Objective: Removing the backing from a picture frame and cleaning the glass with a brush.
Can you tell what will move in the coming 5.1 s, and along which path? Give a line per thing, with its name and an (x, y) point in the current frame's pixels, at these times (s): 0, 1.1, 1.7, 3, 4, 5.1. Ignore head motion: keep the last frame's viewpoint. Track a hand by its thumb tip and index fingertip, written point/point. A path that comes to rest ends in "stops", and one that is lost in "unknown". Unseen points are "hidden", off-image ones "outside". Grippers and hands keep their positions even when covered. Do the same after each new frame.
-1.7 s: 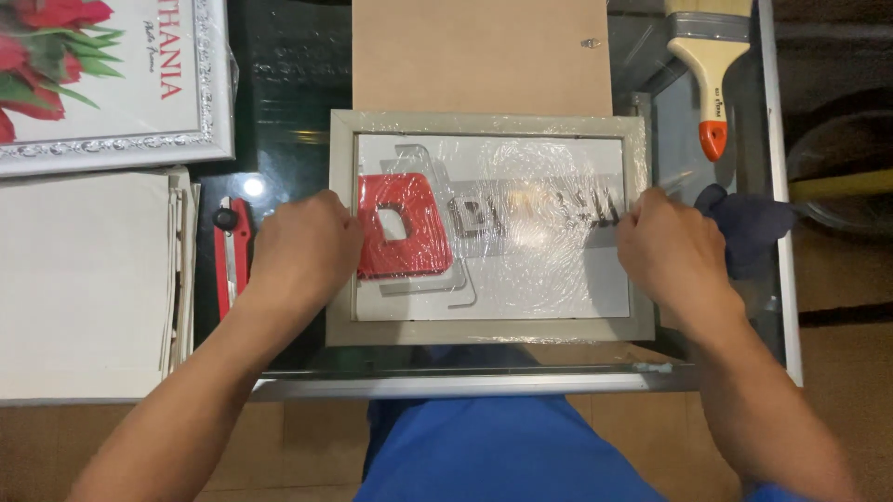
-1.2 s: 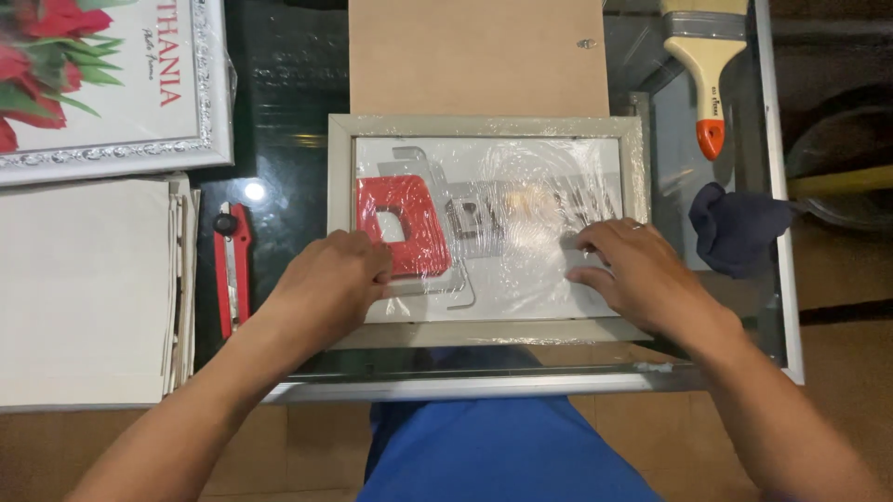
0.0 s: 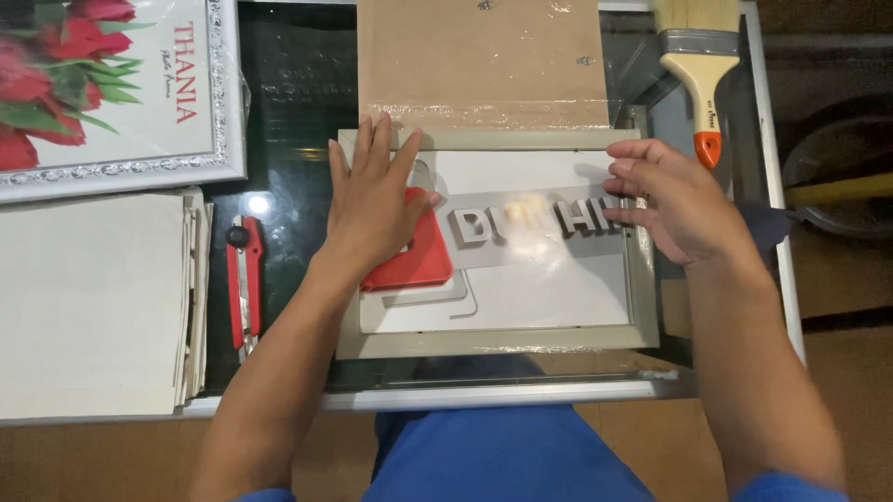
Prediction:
wide paintbrush with orange-tipped handle: (699, 72) (699, 72) (699, 72) (699, 72) (447, 200) (428, 268)
left hand: (433, 196)/(414, 135) (375, 169)/(367, 141) (364, 159)/(358, 129) (364, 151)/(360, 134) (347, 145)/(351, 132) (365, 144)/(355, 135)

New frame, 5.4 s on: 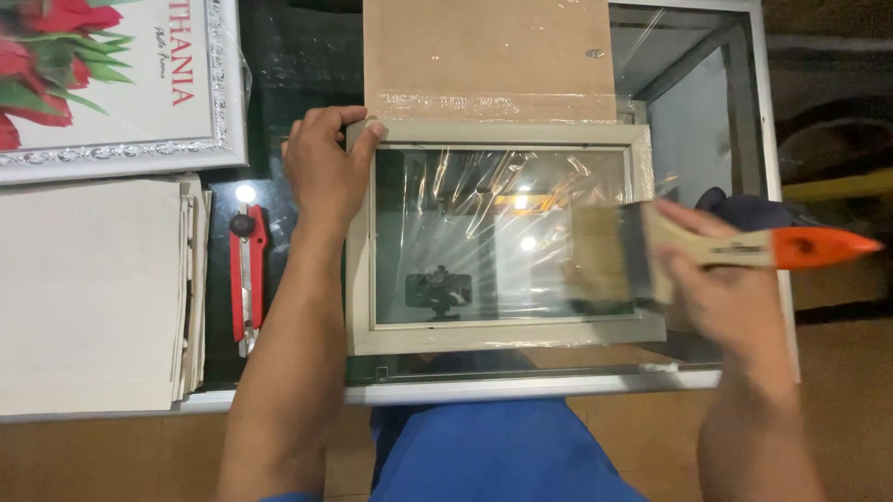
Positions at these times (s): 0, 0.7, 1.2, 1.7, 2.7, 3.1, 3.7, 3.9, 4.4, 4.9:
wide paintbrush with orange-tipped handle: (691, 252) (657, 180) (596, 114) (532, 134) (519, 103) (593, 162) (727, 168) (573, 214) (665, 231) (394, 312)
left hand: (376, 131)/(363, 118) (378, 134)/(358, 121) (365, 132)/(362, 124) (368, 134)/(362, 122) (355, 126)/(342, 106) (343, 126)/(349, 108) (360, 127)/(363, 116) (360, 133)/(361, 118) (345, 128)/(350, 113) (350, 123)/(349, 111)
right hand: (661, 255)/(661, 205) (644, 217)/(620, 182) (589, 137)/(585, 92) (531, 160)/(525, 127) (500, 116)/(507, 72) (587, 152)/(583, 141) (714, 167)/(708, 139) (568, 195)/(575, 184) (656, 225)/(651, 202) (378, 325)/(359, 286)

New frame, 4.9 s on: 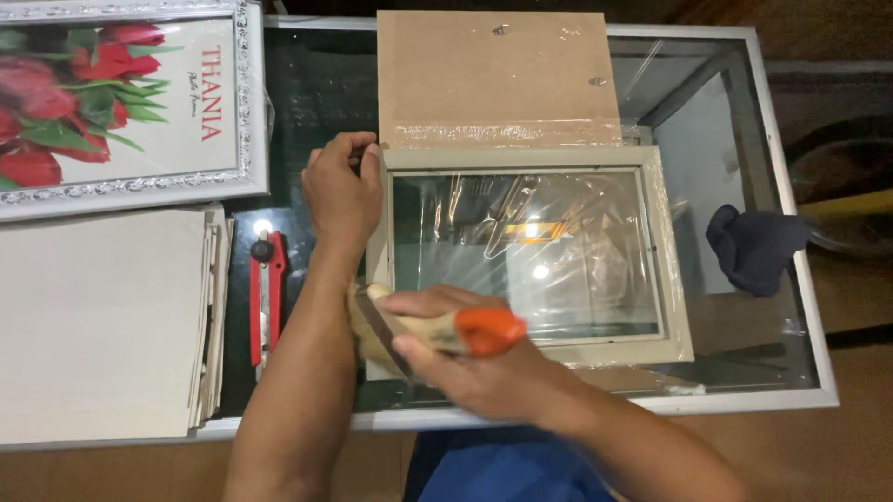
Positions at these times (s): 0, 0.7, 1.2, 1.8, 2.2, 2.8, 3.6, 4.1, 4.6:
wide paintbrush with orange-tipped handle: (419, 332) (407, 227) (441, 134) (476, 234) (481, 233) (530, 262) (579, 232) (456, 165) (537, 199)
left hand: (370, 153)/(369, 143) (371, 159)/(369, 142) (366, 140)/(370, 135) (480, 260)/(472, 237) (501, 252)/(497, 211) (529, 272)/(541, 231) (591, 236)/(593, 206) (470, 182)/(477, 143) (549, 203)/(557, 175)
right hand: (406, 344)/(386, 307) (385, 246)/(374, 225) (447, 154)/(427, 126) (622, 168)/(629, 138) (630, 156)/(619, 146) (632, 152)/(615, 146) (651, 139)/(615, 144) stops

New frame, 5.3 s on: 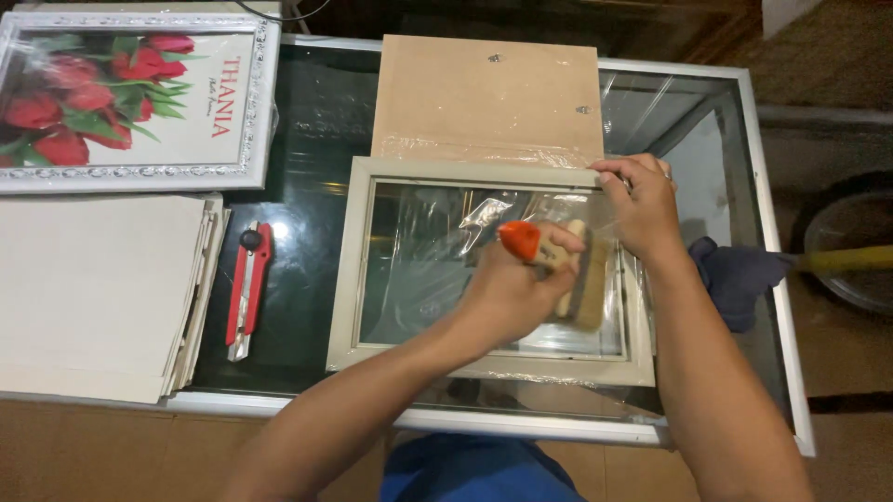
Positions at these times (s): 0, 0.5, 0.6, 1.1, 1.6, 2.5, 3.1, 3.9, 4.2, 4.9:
wide paintbrush with orange-tipped handle: (562, 265) (353, 242) (427, 251) (416, 295) (395, 256) (495, 282) (561, 300) (584, 135) (502, 202) (561, 229)
left hand: (573, 272)/(583, 248) (368, 253)/(386, 224) (446, 260)/(453, 236) (423, 302)/(429, 294) (405, 267)/(423, 257) (505, 307)/(519, 293) (576, 329)/(557, 306) (615, 134)/(612, 128) (513, 201)/(522, 185) (565, 233)/(569, 222)
right hand: (602, 178)/(593, 168) (601, 178)/(592, 171) (604, 172)/(594, 171) (610, 174)/(597, 175) (606, 175)/(598, 176) (609, 176)/(599, 176) (643, 161)/(605, 174) (691, 158)/(645, 139) (637, 161)/(612, 163) (651, 163)/(619, 175)

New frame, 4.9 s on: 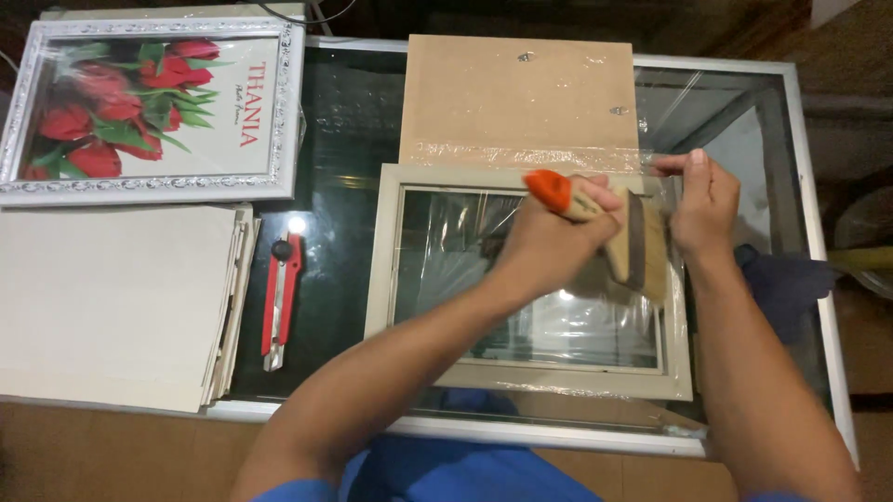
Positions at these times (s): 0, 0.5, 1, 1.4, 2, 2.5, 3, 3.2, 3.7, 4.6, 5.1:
wide paintbrush with orange-tipped handle: (607, 226) (311, 241) (593, 307) (381, 303) (502, 288) (549, 295) (597, 312) (642, 127) (665, 121) (622, 204) (322, 181)
left hand: (611, 230)/(616, 220) (324, 246)/(323, 241) (594, 317)/(598, 307) (371, 304)/(397, 275) (505, 298)/(523, 289) (549, 309)/(539, 301) (608, 322)/(577, 314) (630, 135)/(641, 132) (651, 132)/(674, 116) (637, 203)/(633, 199) (334, 185)/(342, 169)
right hand: (698, 156)/(661, 167) (692, 158)/(659, 167) (689, 153)/(659, 166) (685, 159)/(658, 168) (687, 160)/(661, 170) (683, 165)/(658, 174) (690, 164)/(660, 177) (698, 164)/(661, 174) (722, 159)/(664, 167) (753, 160)/(692, 142) (732, 152)/(686, 142)

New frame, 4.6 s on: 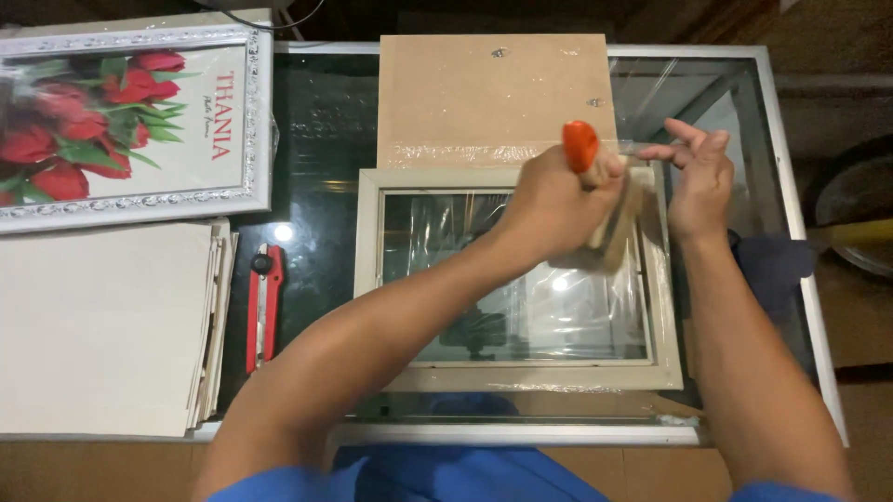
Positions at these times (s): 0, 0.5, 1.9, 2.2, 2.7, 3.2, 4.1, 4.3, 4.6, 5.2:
wide paintbrush with orange-tipped handle: (600, 192) (287, 190) (589, 301) (520, 309) (383, 267) (429, 309) (547, 250) (546, 279) (591, 289) (583, 233)
left hand: (614, 190)/(611, 186) (301, 193)/(308, 176) (593, 316)/(586, 312) (515, 320)/(512, 311) (394, 271)/(404, 256) (415, 330)/(433, 327) (527, 243)/(539, 239) (549, 294)/(554, 288) (571, 292)/(595, 282) (567, 223)/(588, 217)
right hand: (729, 138)/(669, 123) (708, 132)/(663, 123) (688, 135)/(656, 133) (681, 138)/(656, 132) (678, 139)/(653, 136) (677, 144)/(652, 141) (676, 142)/(652, 139) (675, 140)/(652, 137) (680, 139)/(652, 132) (610, 192)/(612, 173)

